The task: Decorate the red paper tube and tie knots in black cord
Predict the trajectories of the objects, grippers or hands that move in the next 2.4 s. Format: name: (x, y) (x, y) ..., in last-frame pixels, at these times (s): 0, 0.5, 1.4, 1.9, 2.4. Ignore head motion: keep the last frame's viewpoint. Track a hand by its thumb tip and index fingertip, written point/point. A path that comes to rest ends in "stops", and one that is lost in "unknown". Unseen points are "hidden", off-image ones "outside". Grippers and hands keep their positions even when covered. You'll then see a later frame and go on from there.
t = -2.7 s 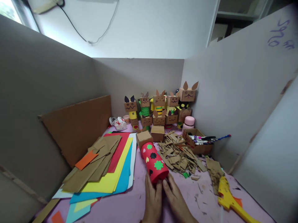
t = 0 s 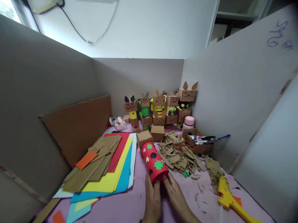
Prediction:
right hand: (164, 174)/(160, 168) (163, 174)/(159, 168) (174, 172)/(166, 166) (158, 140)/(161, 131) (145, 139)/(145, 130)

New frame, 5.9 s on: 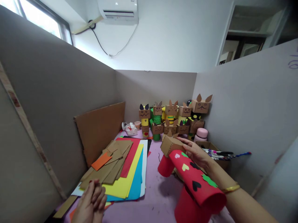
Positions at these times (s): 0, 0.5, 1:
red decorated paper tube figure: (192, 177) (159, 168) (161, 167)
right hand: (182, 145)/(177, 138) (161, 145)/(163, 135) (162, 146)/(164, 136)

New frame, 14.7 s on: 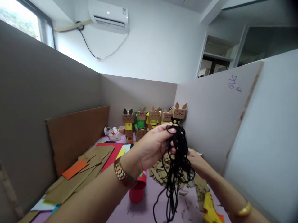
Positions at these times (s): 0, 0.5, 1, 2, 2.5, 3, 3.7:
bundle of black cord: (178, 158) (188, 221) outside hidden outside outside outside
left hand: (176, 131)/(177, 130) (169, 201)/(167, 178) outside unknown

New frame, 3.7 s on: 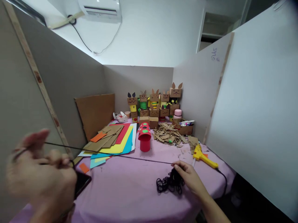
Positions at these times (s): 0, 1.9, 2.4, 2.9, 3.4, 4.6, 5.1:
bundle of black cord: (173, 181) (188, 155) (175, 169) stops
right hand: (173, 165)/(172, 167) (189, 139)/(185, 140) (153, 173)/(148, 179) (176, 160)/(177, 168) (154, 183)/(153, 191) (164, 192)/(163, 203) (166, 195)/(166, 206)

